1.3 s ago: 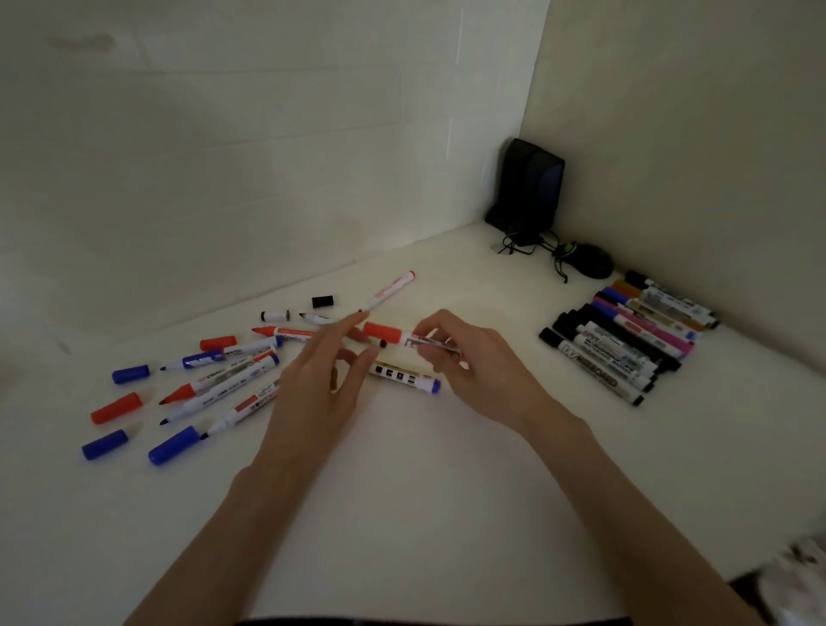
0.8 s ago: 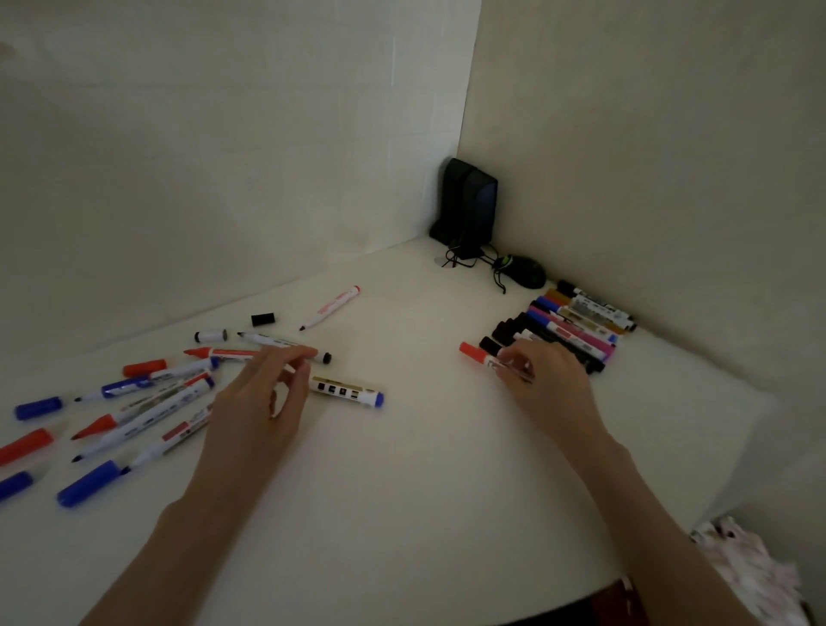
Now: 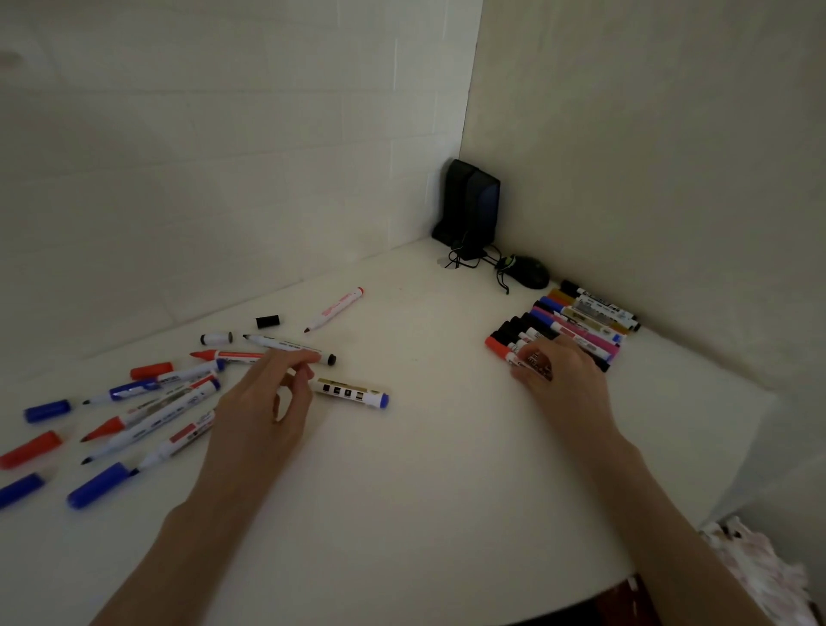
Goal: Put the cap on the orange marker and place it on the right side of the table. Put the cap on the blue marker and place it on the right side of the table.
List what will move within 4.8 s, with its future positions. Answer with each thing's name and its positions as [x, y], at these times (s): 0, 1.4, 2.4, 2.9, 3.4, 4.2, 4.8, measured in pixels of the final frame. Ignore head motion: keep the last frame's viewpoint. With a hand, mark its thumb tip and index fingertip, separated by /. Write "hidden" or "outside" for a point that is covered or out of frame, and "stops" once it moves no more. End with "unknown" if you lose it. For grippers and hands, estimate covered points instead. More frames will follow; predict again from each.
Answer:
blue marker with gold and black label: [346, 391] [346, 391] [346, 391] [344, 375] [362, 352] [357, 363] [352, 370]
blue marker cap: hidden [254, 386] [254, 386] [262, 382] [302, 359] [310, 370] [311, 375]
left hand: [306, 379]/[320, 358] [266, 368]/[272, 350] [265, 370]/[272, 351] [245, 380]/[241, 366] [294, 365]/[300, 349] [307, 374]/[318, 361] [303, 374]/[315, 360]
right hand: [515, 368]/[524, 356] [510, 366]/[514, 356] [410, 374]/[406, 356] [344, 381]/[345, 369] [375, 356]/[363, 346] [372, 359]/[359, 350] [363, 367]/[348, 355]

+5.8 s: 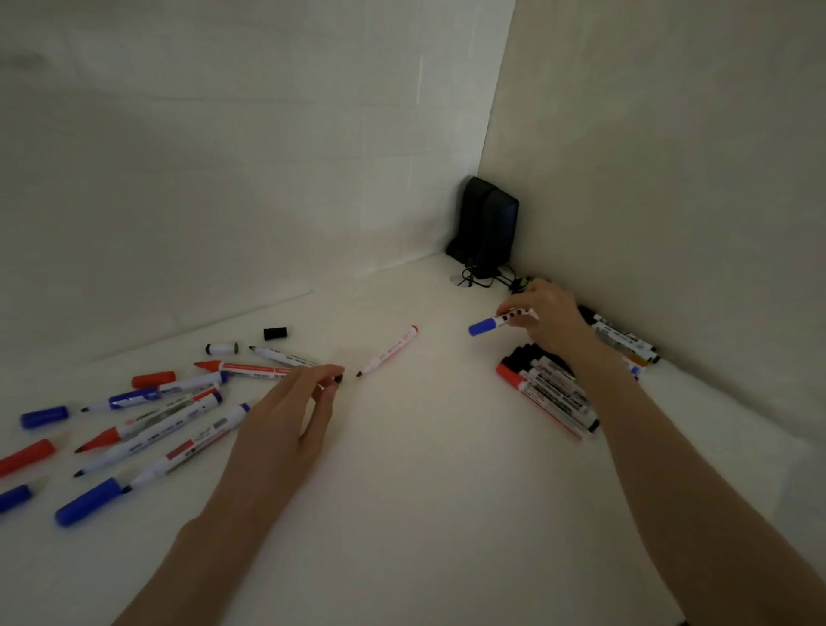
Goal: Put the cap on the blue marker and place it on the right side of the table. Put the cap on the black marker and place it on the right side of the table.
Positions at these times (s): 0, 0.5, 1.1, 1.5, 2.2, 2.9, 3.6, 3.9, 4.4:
blue marker with gold and black label: [514, 316] [535, 327] stops
blue marker cap: [483, 327] [512, 337] stops
slim white marker with pink print: [390, 351] [390, 351] [430, 391] [379, 353] [369, 356] [382, 345] [366, 375] [362, 385] [358, 402]
black marker cap: [275, 333] [275, 333] [275, 333] [275, 333] [278, 332] [319, 364] [315, 381] [327, 388] [328, 409]
left hand: [330, 392]/[340, 371] [329, 394]/[341, 376] [298, 390]/[314, 378] [143, 359]/[161, 340] [278, 320]/[274, 310] [307, 366]/[317, 362] [316, 384]/[321, 373] [326, 392]/[333, 379] [319, 416]/[331, 400]
right hand: [511, 321]/[501, 313] [523, 320]/[525, 321] [440, 390]/[429, 381] [398, 352]/[393, 351] [394, 361]/[384, 360] [401, 346]/[392, 341] [396, 370]/[381, 360] [385, 378]/[370, 369] [383, 396]/[359, 387]

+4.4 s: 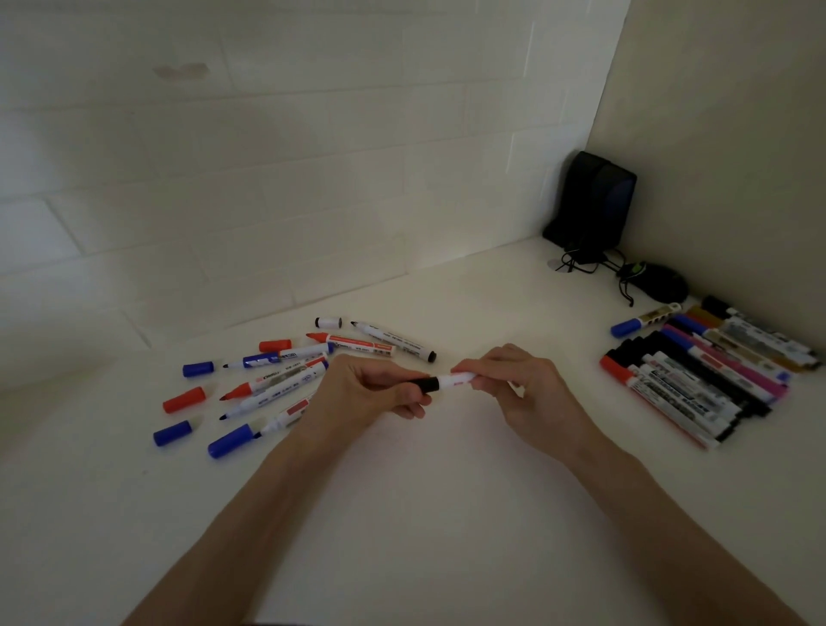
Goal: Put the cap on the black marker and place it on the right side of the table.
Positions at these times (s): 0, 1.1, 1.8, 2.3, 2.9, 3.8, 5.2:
slim white marker with pink print: [465, 378] [417, 402] [531, 336] [599, 313] [645, 312] stops
black marker cap: [426, 385] [380, 408] [491, 345] [569, 318] [616, 321] hidden [617, 324]
white marker with black end: [394, 339] [394, 339] [394, 339] [394, 339] [394, 339] [394, 339] [434, 314]
white cap with black tip: [328, 323] [328, 323] [328, 323] [328, 323] [328, 323] [328, 323] [362, 317]
left hand: [417, 390]/[429, 376] [396, 343]/[434, 359] [402, 334]/[432, 337] [410, 344]/[432, 338] [409, 346]/[431, 337] [360, 335]/[388, 322] [369, 316]/[374, 313]
right hand: [478, 377]/[454, 367] [433, 394]/[413, 386] [531, 339]/[522, 330] [588, 317]/[590, 308] [625, 304]/[641, 313] [552, 294]/[552, 291] [473, 323]/[464, 314]

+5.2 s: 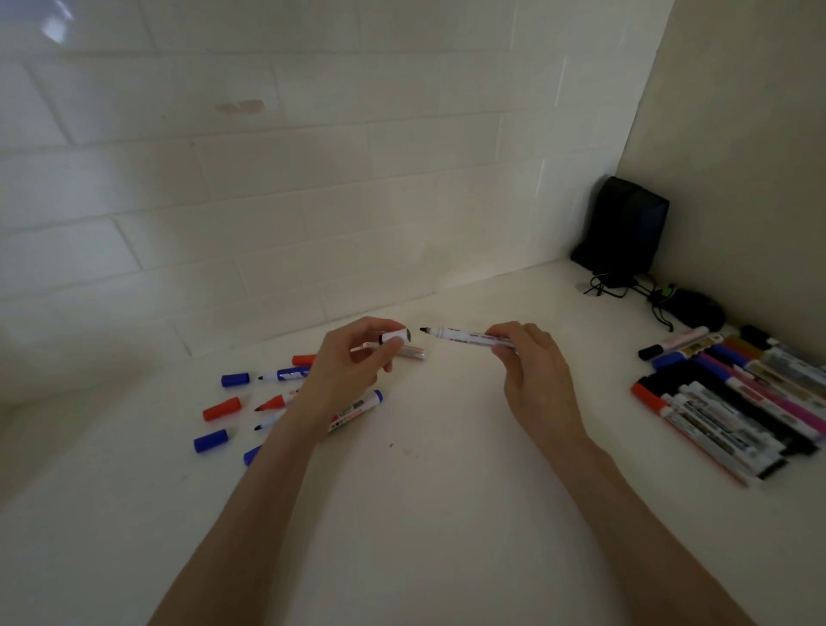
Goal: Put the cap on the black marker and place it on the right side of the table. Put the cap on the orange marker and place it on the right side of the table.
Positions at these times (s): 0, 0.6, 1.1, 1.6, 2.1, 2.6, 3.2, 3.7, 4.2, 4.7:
white marker with black end: [470, 338] [454, 346] [447, 355] [453, 375] [532, 363] [585, 367] [594, 362] stops
white cap with black tip: [395, 337] [402, 347] [400, 354] [407, 359] [503, 368] [556, 374] stops
orange marker with white barrel: [398, 351] [398, 351] [398, 351] [398, 351] [398, 351] [398, 351] [398, 351] [429, 351] [469, 350] [456, 356]
orange marker cap: [305, 360] [305, 360] [305, 360] [305, 360] [305, 360] [305, 360] [305, 360] [316, 355] [395, 350] [403, 359]
left hand: [401, 335]/[405, 333] [407, 348]/[413, 339] [403, 354]/[412, 345] [409, 362]/[419, 353] [433, 371]/[440, 349] [343, 331]/[353, 317] [272, 336]/[279, 314] [316, 347]/[322, 348] [396, 358]/[401, 343] [404, 365]/[408, 352]
right hand: [502, 345]/[493, 336] [486, 349]/[475, 339] [479, 351]/[465, 339] [445, 381]/[442, 368] [542, 363]/[522, 358] [596, 366]/[575, 362] [401, 378]/[399, 352] [454, 355]/[449, 352] [501, 353]/[487, 345] [483, 355]/[470, 348]

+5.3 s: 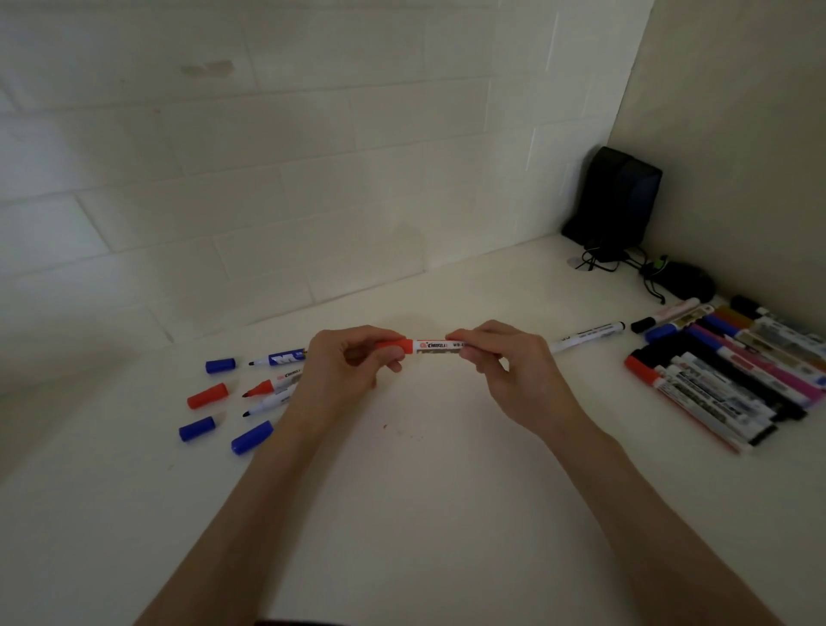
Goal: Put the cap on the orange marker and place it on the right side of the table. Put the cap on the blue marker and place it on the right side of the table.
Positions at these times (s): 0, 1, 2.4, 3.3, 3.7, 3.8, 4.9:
orange marker with white barrel: [440, 346] [561, 366] [605, 360] stops
orange marker cap: [392, 347] [537, 373] [572, 380] stops
blue marker with red label: hidden hidden [450, 346] [436, 365] [430, 370] [432, 372] [664, 393]
long blue marker cap: hidden hidden [361, 382] [388, 370] [393, 372] [395, 374] [630, 374]
left hand: [396, 348]/[404, 339] [426, 356]/[433, 347] [359, 391]/[361, 372] [377, 372]/[389, 366] [383, 374]/[394, 366] [386, 375]/[397, 366] [398, 376]/[406, 364]
right hand: [468, 346]/[450, 334] [560, 367]/[542, 356] [461, 348]/[448, 340] [444, 365]/[429, 353] [443, 364]/[428, 358] [445, 369]/[428, 360] [644, 391]/[655, 375]

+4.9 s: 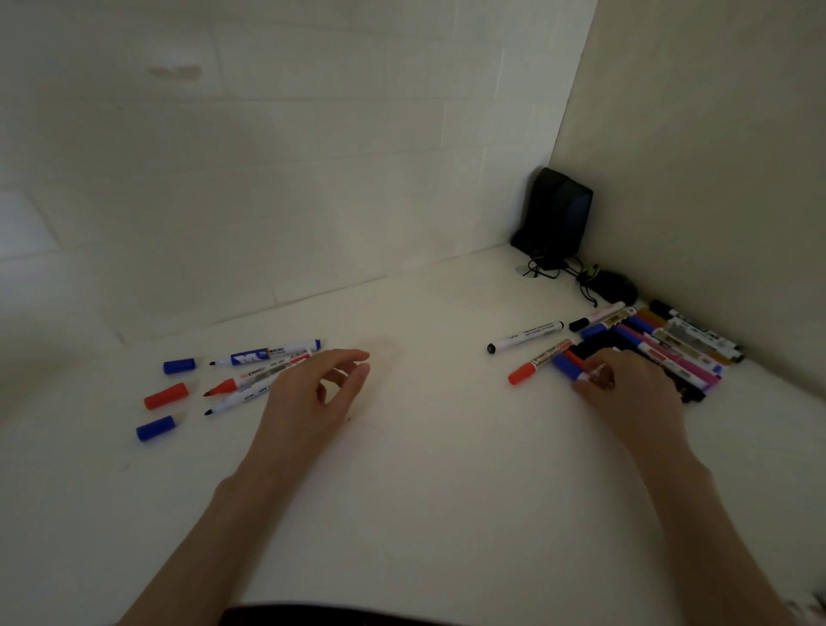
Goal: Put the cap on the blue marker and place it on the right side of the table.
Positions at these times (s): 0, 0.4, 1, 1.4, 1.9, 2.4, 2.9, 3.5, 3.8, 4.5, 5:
blue marker with red label: [595, 381] [596, 378] [597, 376] [609, 399] stops
slim white marker with blue print: [245, 395] [245, 395] [245, 395] [245, 395] [271, 395] [334, 379] [439, 374] [431, 381] [450, 386] [593, 392] [613, 414]
short blue marker cap: [156, 427] [156, 427] [156, 427] [156, 427] [154, 427] [276, 391] [406, 374] [404, 379] [411, 379] [566, 375] [560, 375]
left hand: [363, 369]/[370, 358] [362, 371]/[370, 360] [355, 372]/[365, 362] [305, 386]/[317, 372] [159, 434]/[157, 429] [279, 401]/[284, 384] [402, 380]/[411, 374] [402, 383]/[411, 379] [412, 388]/[419, 375] [400, 379]/[415, 374] [364, 379]/[381, 372]
right hand: [579, 380]/[588, 366] [570, 383]/[588, 363] [567, 377]/[585, 361] [417, 356]/[418, 340] [265, 403]/[258, 392] [345, 379]/[337, 373] [452, 372]/[443, 365] [451, 381]/[436, 370] [450, 383]/[438, 375] [583, 393]/[580, 381] [506, 375]/[497, 366]

